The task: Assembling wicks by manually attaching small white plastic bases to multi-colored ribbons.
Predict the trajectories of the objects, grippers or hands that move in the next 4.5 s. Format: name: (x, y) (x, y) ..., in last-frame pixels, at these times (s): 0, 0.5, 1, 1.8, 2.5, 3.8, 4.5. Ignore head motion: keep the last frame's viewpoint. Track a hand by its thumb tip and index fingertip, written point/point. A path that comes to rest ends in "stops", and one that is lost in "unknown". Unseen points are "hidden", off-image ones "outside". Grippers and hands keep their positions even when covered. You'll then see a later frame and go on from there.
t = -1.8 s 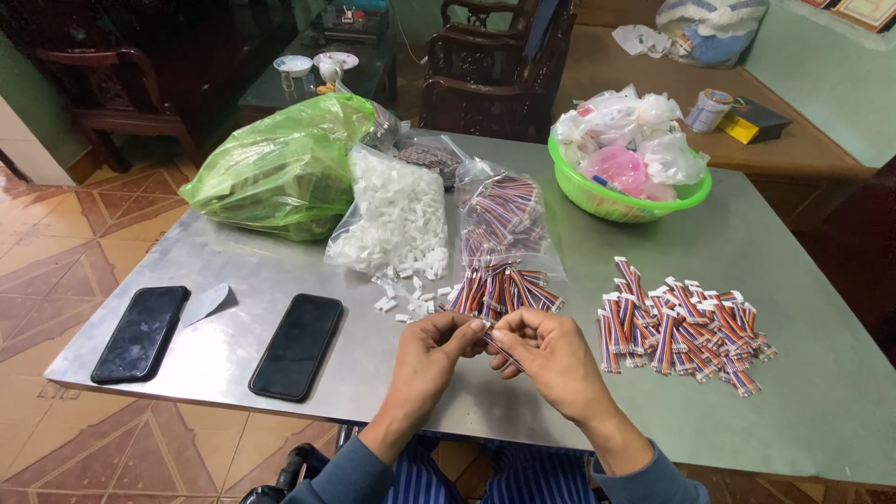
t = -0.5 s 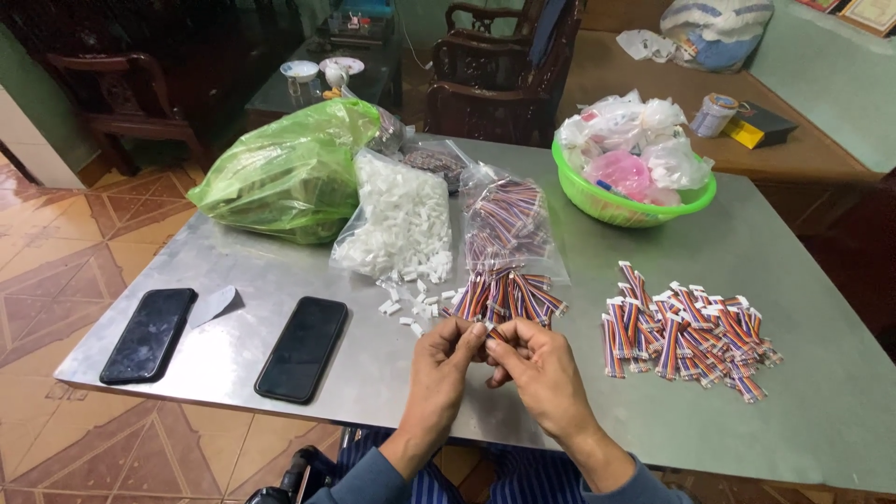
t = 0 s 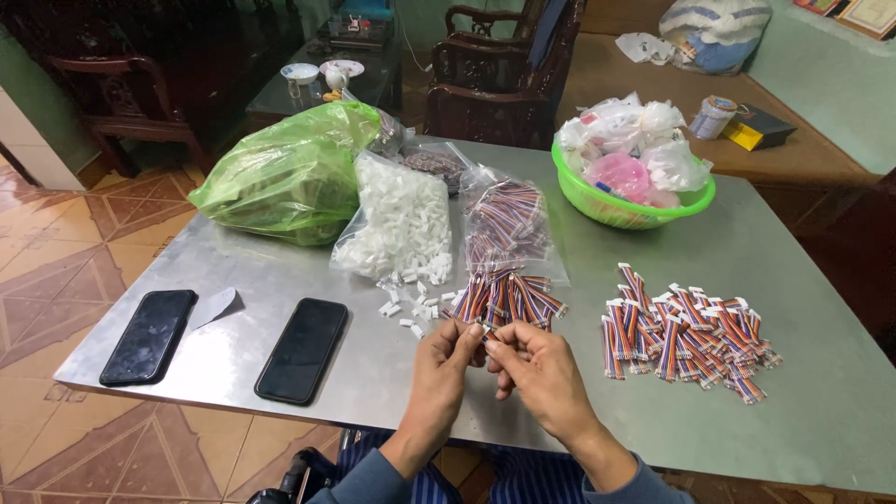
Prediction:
multi-colored ribbon with white base: (496, 339) (521, 318) (617, 319) stops
multi-colored ribbon: hidden hidden hidden (481, 317) (518, 343) (501, 318) (506, 374)
left hand: (480, 327)/(479, 351) (455, 314)/(467, 317) (471, 334)/(474, 328) (483, 347)/(479, 326) (458, 353)/(462, 316) (505, 355)/(480, 296) (494, 337)/(493, 337)
right hand: (486, 343)/(487, 359) (522, 325)/(518, 323) (528, 316)/(541, 324) (483, 355)/(486, 348) (510, 333)/(526, 354) (495, 340)/(501, 346) (487, 349)/(490, 357)

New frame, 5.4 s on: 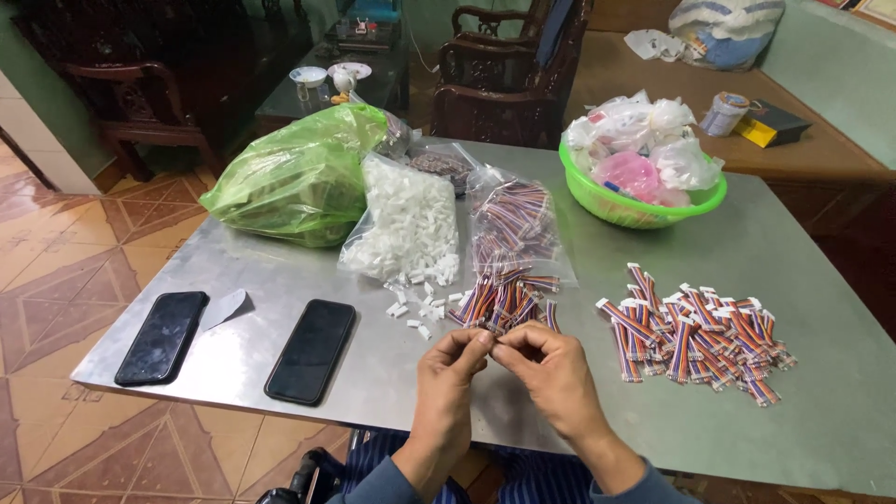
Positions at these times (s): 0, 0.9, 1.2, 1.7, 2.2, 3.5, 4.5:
multi-colored ribbon: (501, 344) (531, 351) (531, 347) (519, 341) stops
left hand: (488, 337)/(488, 337) (420, 340)/(425, 328) (457, 331)/(451, 327) (490, 331)/(495, 331) (488, 328)/(497, 319) (494, 335)/(502, 320) (494, 339)/(500, 325)
right hand: (493, 348)/(494, 353) (510, 332)/(510, 336) (511, 330)/(514, 344) (513, 330)/(511, 343) (508, 337)/(503, 342) (510, 337)/(511, 350) (507, 341)/(496, 349)

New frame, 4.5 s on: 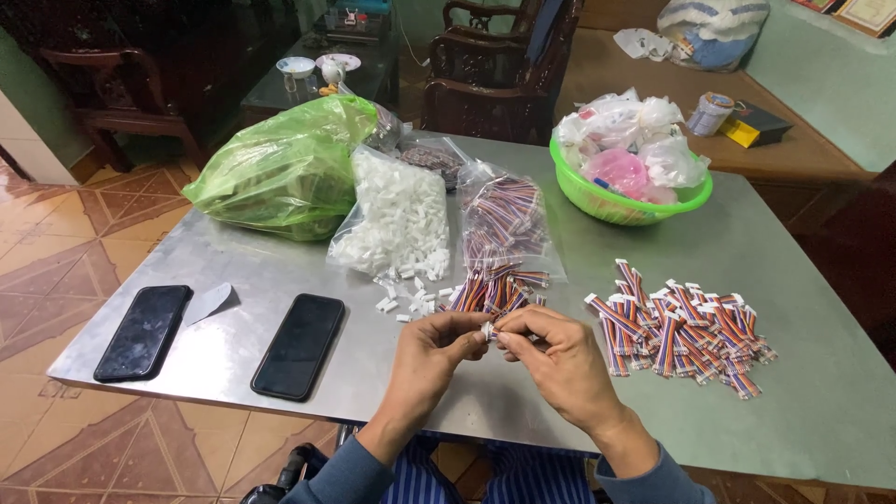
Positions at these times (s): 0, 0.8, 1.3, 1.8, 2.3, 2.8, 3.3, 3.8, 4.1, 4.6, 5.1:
multi-colored ribbon: (508, 339) (516, 348) (510, 344) (509, 345) (507, 342) (500, 337) (496, 340) (488, 342) (492, 342) (492, 340) (481, 339)
left hand: (486, 333)/(491, 320) (490, 338)/(494, 323) (491, 338)/(496, 323) (491, 340)/(497, 324) (489, 338)/(494, 324) (482, 323)/(487, 336) (480, 327)/(481, 339) (469, 319)/(473, 343) (472, 319)/(473, 344) (477, 325)/(479, 346) (465, 316)/(460, 345)
right hand: (498, 336)/(488, 344) (505, 335)/(507, 348) (502, 338)/(501, 351) (501, 337)/(511, 356) (499, 341)/(503, 355) (491, 338)/(497, 346) (490, 338)/(486, 344) (484, 333)/(482, 346) (477, 342)/(482, 352) (480, 343)/(481, 354) (479, 346)/(475, 359)

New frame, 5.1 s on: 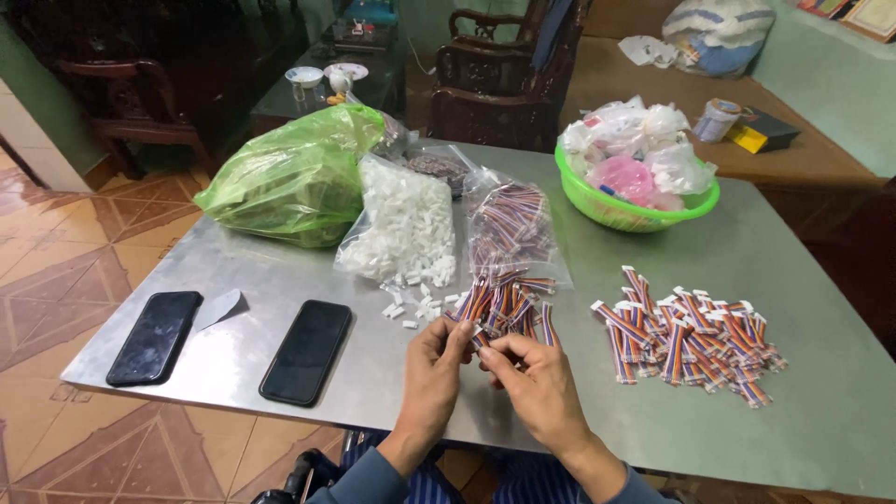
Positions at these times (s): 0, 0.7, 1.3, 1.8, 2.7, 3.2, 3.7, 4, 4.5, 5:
multi-colored ribbon: (547, 325) (547, 325) (540, 324) (520, 330) (506, 329) (518, 359) (515, 389) (494, 348) (516, 346) (521, 342)
small white plastic base: hidden hidden hidden hidden hidden hidden hidden hidden (403, 321) (436, 325)
left hand: (468, 322)/(463, 351) (545, 421)/(533, 383) (514, 375)/(509, 357) (526, 369)/(505, 341) (506, 360)/(488, 315) (507, 373)/(505, 329) (502, 348)/(493, 355) (479, 334)/(477, 336) (404, 329)/(407, 319) (442, 316)/(444, 314)
right hand: (482, 352)/(479, 365) (536, 328)/(557, 333) (537, 333)/(544, 336) (514, 342)/(523, 340) (495, 345)/(499, 354) (507, 336)/(508, 336) (488, 361)/(493, 374) (484, 347)/(478, 356) (501, 336)/(500, 347) (506, 332)/(508, 348)

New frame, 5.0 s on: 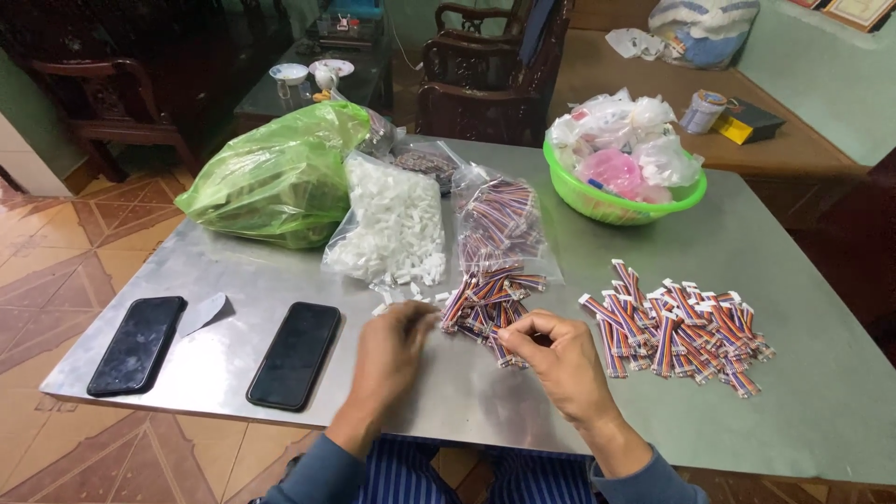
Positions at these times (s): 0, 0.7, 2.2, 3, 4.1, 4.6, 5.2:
small white plastic base: (430, 327) (486, 333) (497, 338) stops
left hand: (435, 318)/(437, 315) (480, 334)/(486, 320) (492, 337)/(495, 320) (490, 340)/(493, 320) (493, 343)/(497, 323) stops
right hand: (500, 332)/(502, 349) (499, 341)/(495, 351) (507, 344)/(506, 352) (506, 344)/(502, 353) (509, 351)/(503, 358) (504, 356)/(502, 355) (498, 349)/(500, 346)

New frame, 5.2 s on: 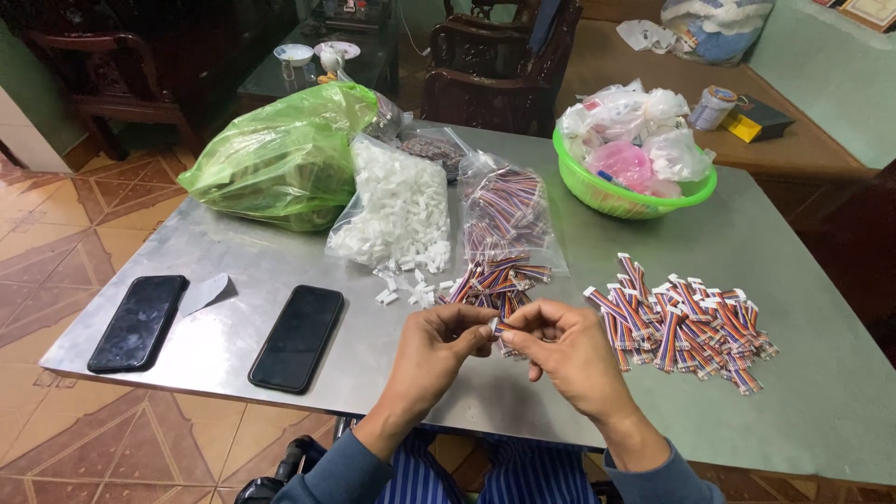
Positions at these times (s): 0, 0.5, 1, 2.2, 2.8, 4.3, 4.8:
multi-colored ribbon: (512, 333) (513, 336) (505, 330) (493, 327) (496, 330) (502, 320) (499, 317)
small white plastic base: (496, 326) (500, 327) (492, 319) (482, 316) (489, 318) (505, 291) (505, 292)
left hand: (491, 328)/(498, 316) (493, 328)/(502, 314) (490, 322)/(496, 311) (477, 311)/(476, 335) (483, 316)/(488, 336) (508, 355)/(485, 316) (498, 351)/(476, 304)
right hand: (501, 335)/(503, 332) (506, 334)/(508, 339) (499, 325)/(497, 334) (483, 336)/(484, 338) (487, 331)/(486, 344) (498, 324)/(500, 338) (489, 340)/(496, 349)

